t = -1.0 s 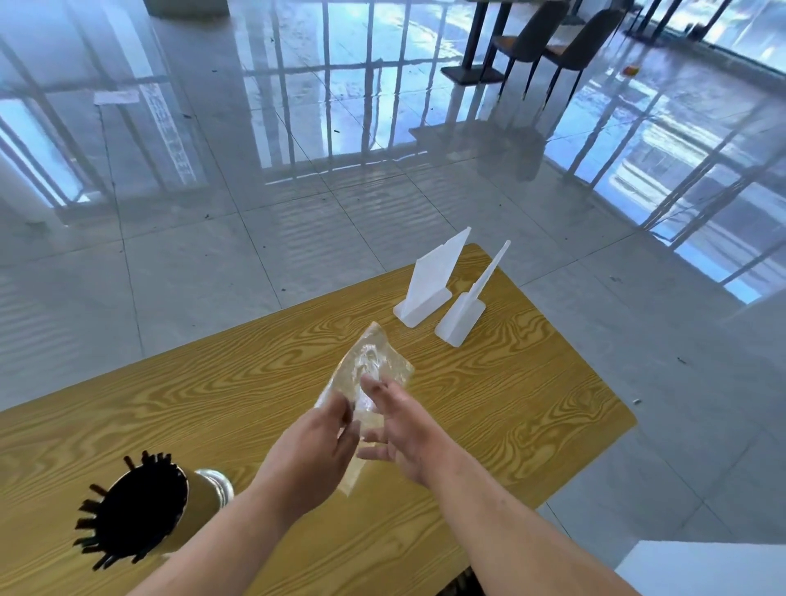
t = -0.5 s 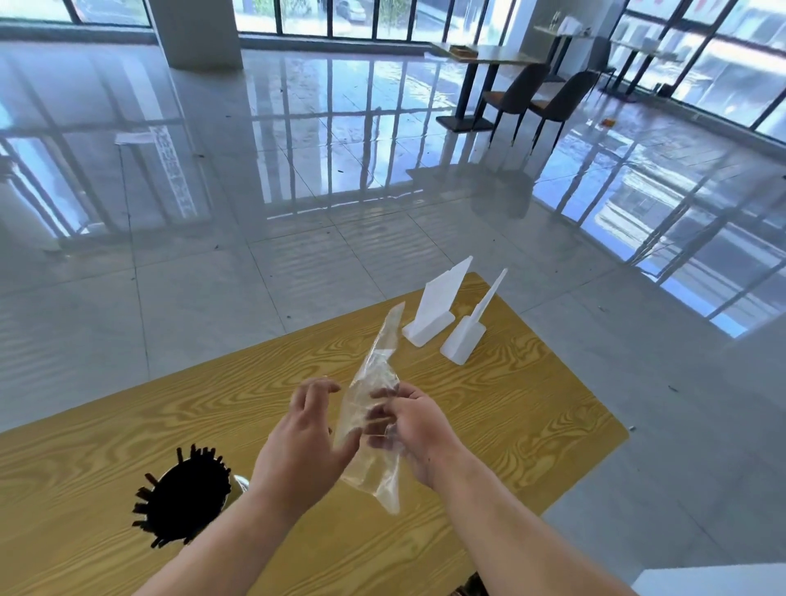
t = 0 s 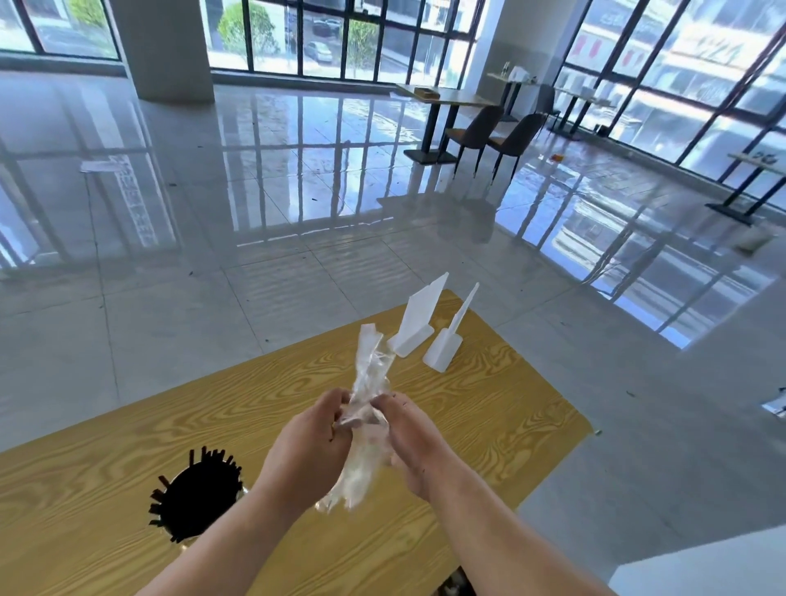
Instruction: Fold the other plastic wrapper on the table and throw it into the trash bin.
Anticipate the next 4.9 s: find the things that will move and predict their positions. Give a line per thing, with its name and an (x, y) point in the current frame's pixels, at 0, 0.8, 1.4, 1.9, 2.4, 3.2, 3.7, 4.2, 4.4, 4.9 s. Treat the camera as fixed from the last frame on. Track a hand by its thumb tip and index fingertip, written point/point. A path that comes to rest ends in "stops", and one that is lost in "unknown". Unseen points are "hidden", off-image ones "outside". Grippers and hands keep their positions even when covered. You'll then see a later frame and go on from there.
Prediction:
clear plastic wrapper: (365, 415) (427, 419) (513, 442) (587, 447) (585, 452) (580, 508) (571, 525) (533, 545) (514, 561) (480, 572)
left hand: (349, 420)/(354, 399) (431, 488)/(424, 449) (520, 430)/(507, 413) (566, 453)/(583, 458) (569, 464)/(590, 432) (580, 538)/(582, 481) (573, 554)/(565, 506) (503, 528)/(495, 490) (515, 513)/(505, 468) (514, 513)/(505, 464)
right hand: (368, 400)/(359, 406) (437, 444)/(435, 425) (508, 459)/(512, 456) (639, 423)/(591, 430) (588, 454)/(571, 441) (589, 490)/(574, 481) (562, 525)/(549, 512) (536, 556)/(542, 547) (520, 570)/(525, 563) (484, 558)/(497, 578)

